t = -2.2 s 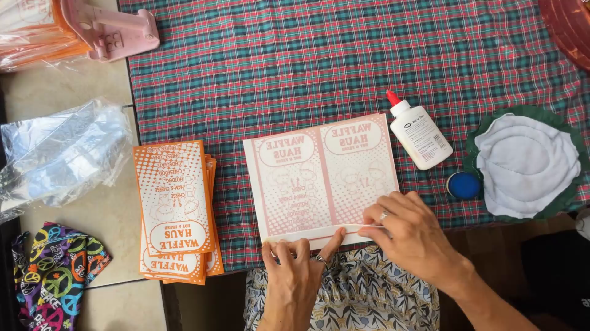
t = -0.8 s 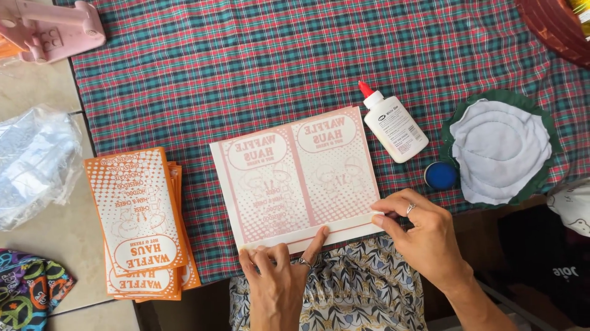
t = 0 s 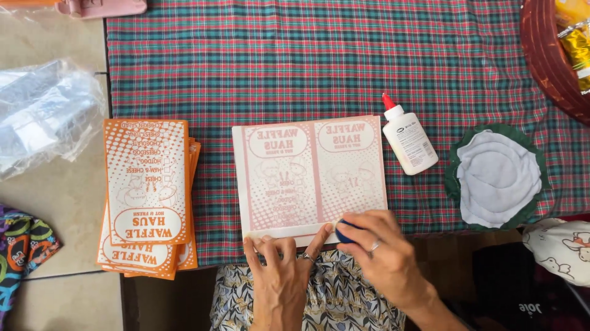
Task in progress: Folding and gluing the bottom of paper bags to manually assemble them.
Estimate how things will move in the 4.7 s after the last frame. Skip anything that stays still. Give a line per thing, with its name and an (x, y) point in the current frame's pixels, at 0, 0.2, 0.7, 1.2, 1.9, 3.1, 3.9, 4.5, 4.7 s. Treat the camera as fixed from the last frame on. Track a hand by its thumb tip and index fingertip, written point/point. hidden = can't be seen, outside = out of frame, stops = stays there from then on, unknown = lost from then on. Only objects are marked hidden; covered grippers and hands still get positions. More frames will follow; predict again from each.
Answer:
Waffle Haus printed paper bag sheet: (312, 178) (310, 180) (304, 183) (299, 186) (300, 188) (304, 188) (312, 185) stops
small round blue jar: (348, 231) (388, 225) (322, 241) (280, 240) (270, 244) (285, 250) (308, 239) (385, 240) (386, 228)
left hand: (293, 252)/(329, 224) (288, 251)/(329, 223) (282, 259)/(288, 237) (289, 261)/(274, 241) (292, 260)/(269, 243) (301, 264)/(287, 254) (295, 261)/(283, 239) (288, 244)/(289, 234) (271, 242)/(288, 232)
right hand: (337, 245)/(339, 225) (378, 237)/(381, 221) (311, 255)/(307, 237) (281, 255)/(280, 224) (301, 254)/(302, 239) (309, 249)/(306, 241) (293, 264)/(305, 235) (365, 247)/(380, 238) (371, 234)/(381, 226)

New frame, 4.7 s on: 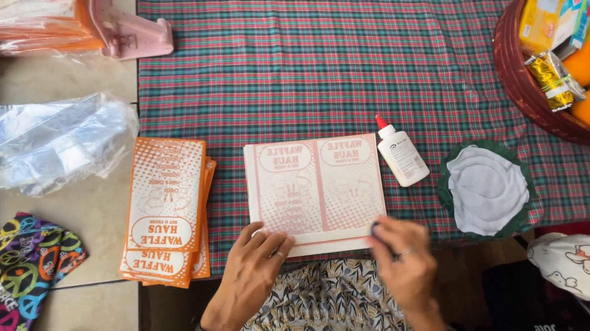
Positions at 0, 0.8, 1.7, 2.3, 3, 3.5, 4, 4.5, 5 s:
Waffle Haus printed paper bag sheet: (316, 191) (305, 198) (302, 175) (303, 180) (302, 184) (292, 183) (298, 181) stops
small round blue jar: (381, 231) (428, 213) stops
left hand: (277, 247)/(292, 237) (263, 247)/(271, 236) (315, 239)/(319, 233) (343, 244)/(339, 232) (321, 226)/(322, 209) (344, 276)/(307, 270) (326, 244)/(332, 236) (339, 237)/(344, 236) (347, 229)/(338, 237)
right hand: (368, 238)/(376, 229) (334, 239)/(332, 229) (359, 234)/(360, 226) (355, 234)/(358, 232) (352, 238)/(355, 234) (351, 236)/(354, 232) (352, 237)/(355, 236) (352, 238)/(354, 234) (360, 232)/(364, 230)

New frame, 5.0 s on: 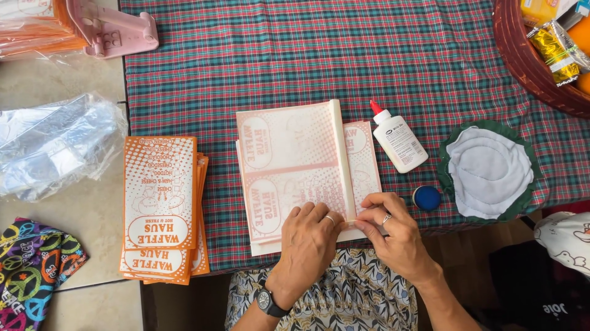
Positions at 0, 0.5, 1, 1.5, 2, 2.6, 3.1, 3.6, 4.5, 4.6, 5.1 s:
left hand: (344, 219)/(335, 227) (344, 219)/(334, 222) (345, 219)/(335, 218) (343, 218)/(334, 216) (342, 232)/(330, 220) (321, 218)/(309, 227) (286, 230)/(271, 230) (277, 231)/(266, 229) (265, 233)/(262, 234) stops
right hand: (357, 221)/(360, 219) (353, 219)/(358, 219) (355, 219)/(359, 221) (366, 214)/(370, 212) (367, 242)/(355, 242) (367, 243)/(335, 228) (361, 244)/(335, 225) (356, 239)/(319, 229) (352, 239)/(317, 230) (353, 239)/(318, 229) (358, 241)/(320, 228)

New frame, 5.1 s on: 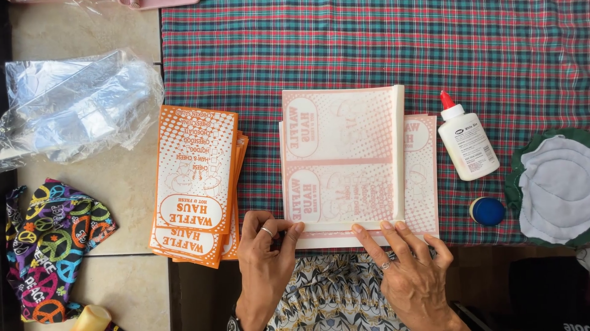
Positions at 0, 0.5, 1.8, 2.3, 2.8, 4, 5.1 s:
small round blue jar: (488, 211) (488, 211) (488, 211) (488, 211) (429, 244) (315, 236) (278, 233)
left hand: (299, 225)/(293, 226) (299, 226)/(278, 225) (308, 226)/(317, 204) (463, 228)/(514, 203) (463, 258)/(471, 245) (317, 242)/(328, 226) (298, 234)/(289, 220)
right hand: (399, 248)/(359, 230) (395, 250)/(359, 230) (390, 234)/(366, 229) (383, 252)/(371, 244) (386, 262)/(373, 241) (410, 253)/(374, 233) (419, 251)/(402, 231)

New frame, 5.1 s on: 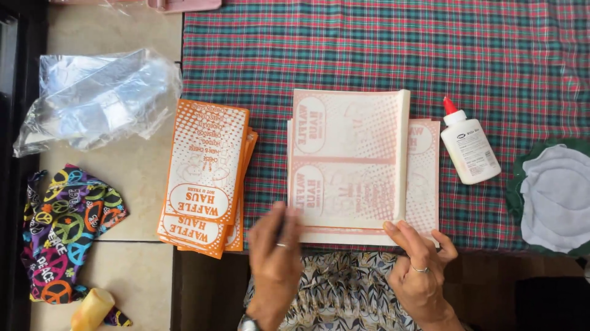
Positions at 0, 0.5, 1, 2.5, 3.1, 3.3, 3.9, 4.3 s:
Waffle Haus printed paper bag sheet: (348, 159) (349, 159) (350, 160) (334, 173) (334, 183) (348, 214) (347, 243) (361, 248)
small round blue jar: (281, 223) (289, 226) (369, 233) (396, 157) (501, 209) stops
left hand: (300, 226)/(292, 210) (296, 233)/(302, 215) (377, 260)/(366, 237) (376, 257)/(384, 242) (387, 261)/(384, 253) (413, 294)/(402, 296) (385, 220)/(395, 183) (387, 220)/(389, 209)
right hand: (418, 248)/(401, 226) (418, 249)/(398, 227) (380, 259)/(373, 230) (376, 161)/(391, 153) (480, 210)/(505, 198) (431, 191)/(416, 191) (396, 244)/(392, 226) (401, 248)/(398, 222)

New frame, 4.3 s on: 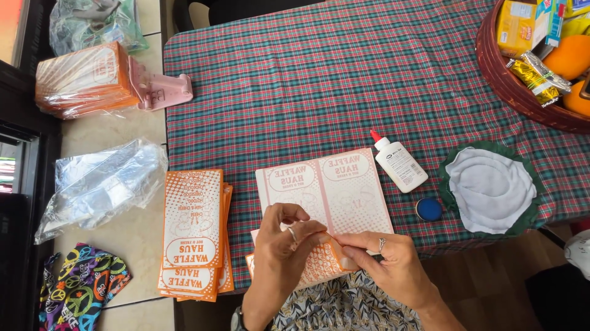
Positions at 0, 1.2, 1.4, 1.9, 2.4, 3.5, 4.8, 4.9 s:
Waffle Haus printed paper bag sheet: (312, 260) (310, 266) (309, 266) (313, 266) (317, 270) (322, 203) stops
left hand: (325, 234)/(322, 225) (318, 241)/(312, 232) (317, 242)/(313, 232) (312, 237)/(309, 238) (312, 238)/(307, 241) (311, 258)/(312, 246) (315, 248)/(313, 223) (318, 251)/(313, 222)
right hand: (345, 255)/(338, 234) (365, 264)/(361, 258) (365, 266)/(360, 261) (367, 266)/(357, 257) (360, 271)/(362, 250) (354, 244)/(346, 240) (425, 221)/(428, 208) (418, 219)/(425, 204)

